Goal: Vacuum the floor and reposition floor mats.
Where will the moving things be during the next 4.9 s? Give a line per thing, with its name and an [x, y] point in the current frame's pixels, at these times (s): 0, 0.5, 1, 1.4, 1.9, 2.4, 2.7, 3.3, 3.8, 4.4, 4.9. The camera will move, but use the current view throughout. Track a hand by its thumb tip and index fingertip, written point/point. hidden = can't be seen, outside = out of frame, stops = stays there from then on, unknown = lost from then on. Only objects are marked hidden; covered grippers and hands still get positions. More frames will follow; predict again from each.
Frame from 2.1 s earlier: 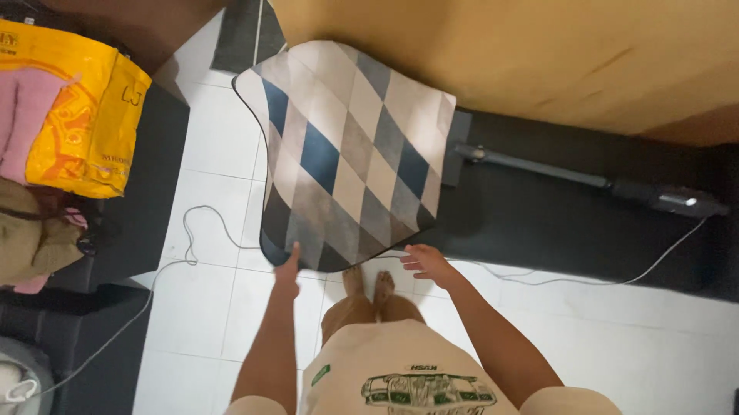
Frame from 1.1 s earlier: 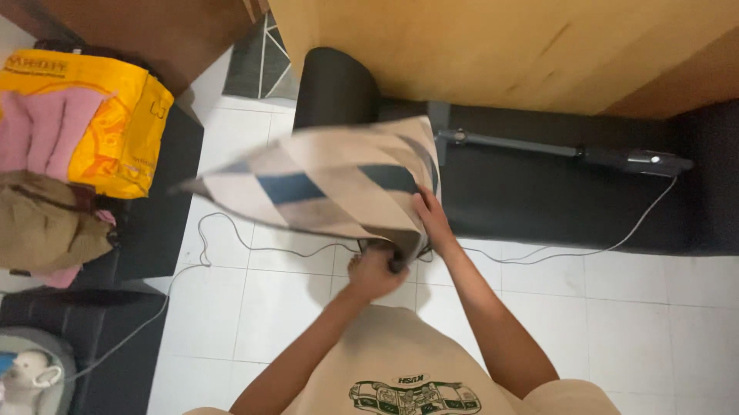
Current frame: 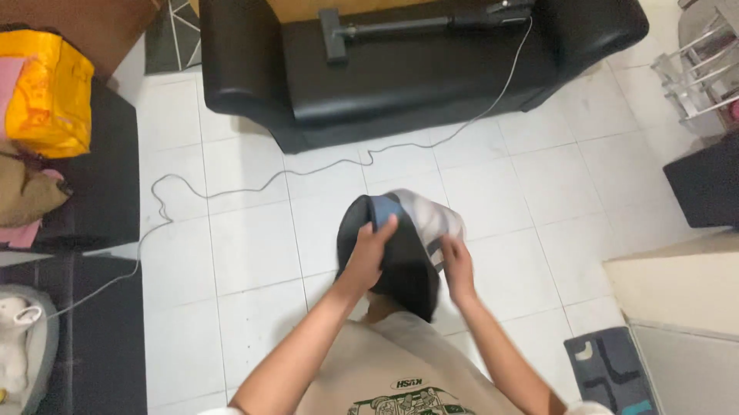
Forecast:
diamond-patterned floor mat: [402, 244] [418, 249] [410, 231] [423, 172] [388, 228] [408, 220] [408, 220] [408, 220] [418, 215] [396, 215] [396, 215]
left hand: [403, 238]/[399, 222] [414, 248]/[417, 246] [321, 237]/[328, 242] [299, 151]/[305, 146] [287, 302]/[292, 287] [367, 317]/[360, 317] [413, 296]/[407, 294] [451, 259]/[445, 253] [449, 265]/[450, 244] [461, 242]/[454, 226] [504, 179]/[489, 171]
right hand: [443, 240]/[437, 247] [516, 259]/[513, 252] [556, 214]/[570, 198] [589, 118]/[589, 109] [502, 286]/[512, 290] [497, 279]/[498, 284] [523, 296]/[519, 299] [471, 259]/[472, 248] [487, 248]/[496, 236] [495, 233]/[507, 228] [535, 191]/[539, 187]

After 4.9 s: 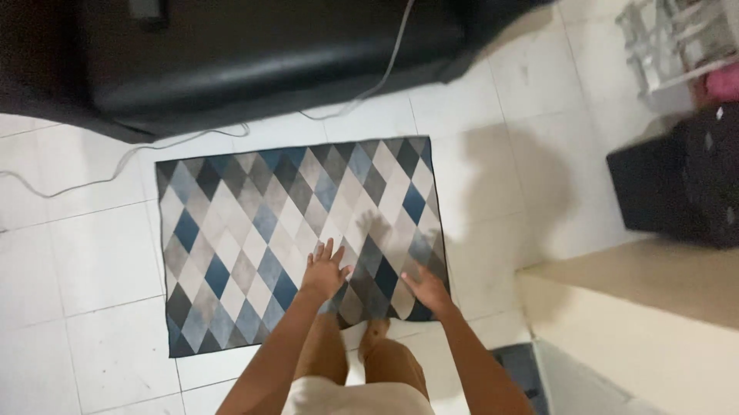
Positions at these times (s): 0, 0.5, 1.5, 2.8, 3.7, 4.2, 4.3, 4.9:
dark vacuum motor body: [339, 62] [339, 62] outside outside outside outside outside outside
left hand: [351, 267]/[341, 247] [287, 194]/[275, 183] outside [92, 71]/[53, 87] outside outside outside outside
right hand: [402, 276]/[418, 261] [375, 152]/[384, 147] outside outside outside outside outside outside

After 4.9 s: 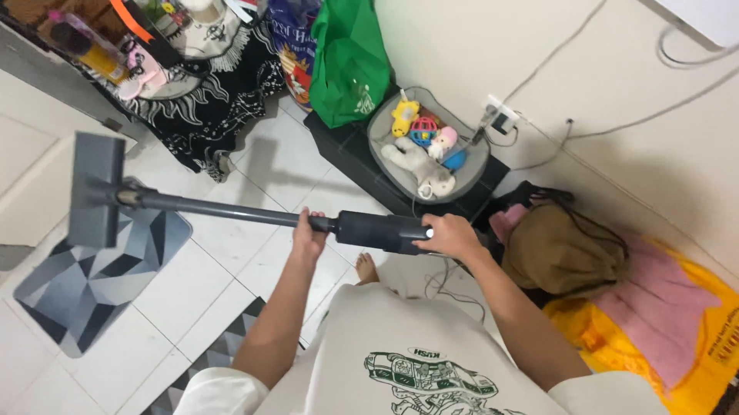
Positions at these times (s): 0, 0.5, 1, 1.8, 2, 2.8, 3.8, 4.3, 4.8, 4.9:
dark vacuum motor body: [406, 235] [407, 199] [412, 194] [443, 155] [439, 152] [427, 150] stops
gray vacuum wand with floor head: [214, 209] [216, 184] [219, 180] [267, 221] [265, 231] [271, 265] [261, 264] [263, 247] [256, 250] [261, 252]
left hand: [305, 208]/[309, 211] [312, 185]/[314, 189] [325, 178]/[330, 184] [357, 201]/[349, 192] [351, 204]/[346, 198] [353, 221]/[346, 223] [351, 220]/[342, 223] [348, 206]/[340, 203] [342, 210]/[334, 209] [345, 211]/[337, 212]
right hand: [415, 245]/[424, 228] [423, 203]/[421, 174] [392, 208]/[377, 171] [389, 197]/[370, 170] [386, 199]/[366, 171] [385, 201]/[355, 177] [381, 201]/[353, 174] [382, 188]/[354, 162] [380, 195]/[351, 164] [382, 197]/[353, 165]

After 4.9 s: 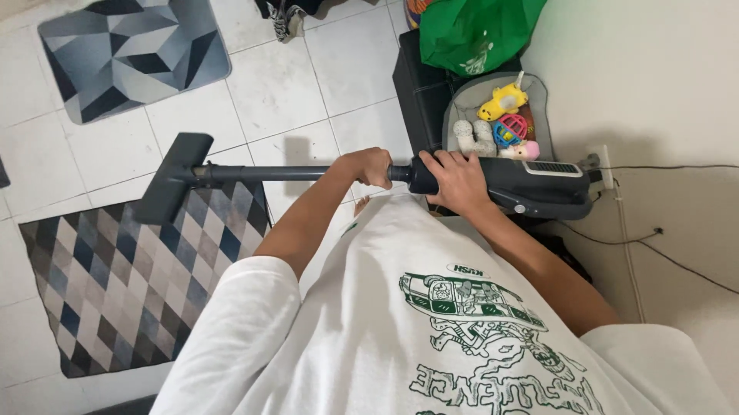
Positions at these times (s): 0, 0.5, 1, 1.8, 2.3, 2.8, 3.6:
dark vacuum motor body: [503, 183] [503, 181] [460, 166] [495, 135] [487, 125] [487, 125] hidden
gray vacuum wand with floor head: [283, 173] [283, 163] [342, 162] [413, 136] [406, 141] [259, 125] outside
left hand: [384, 188]/[377, 183] [382, 178]/[378, 173] [382, 158]/[377, 155] [438, 145]/[424, 138] [429, 146]/[414, 140] [229, 121]/[176, 86] outside
right hand: [428, 200]/[423, 153] [430, 191]/[428, 149] [443, 183]/[461, 137] [482, 128]/[517, 100] [448, 150]/[451, 132] [245, 131]/[236, 112] outside

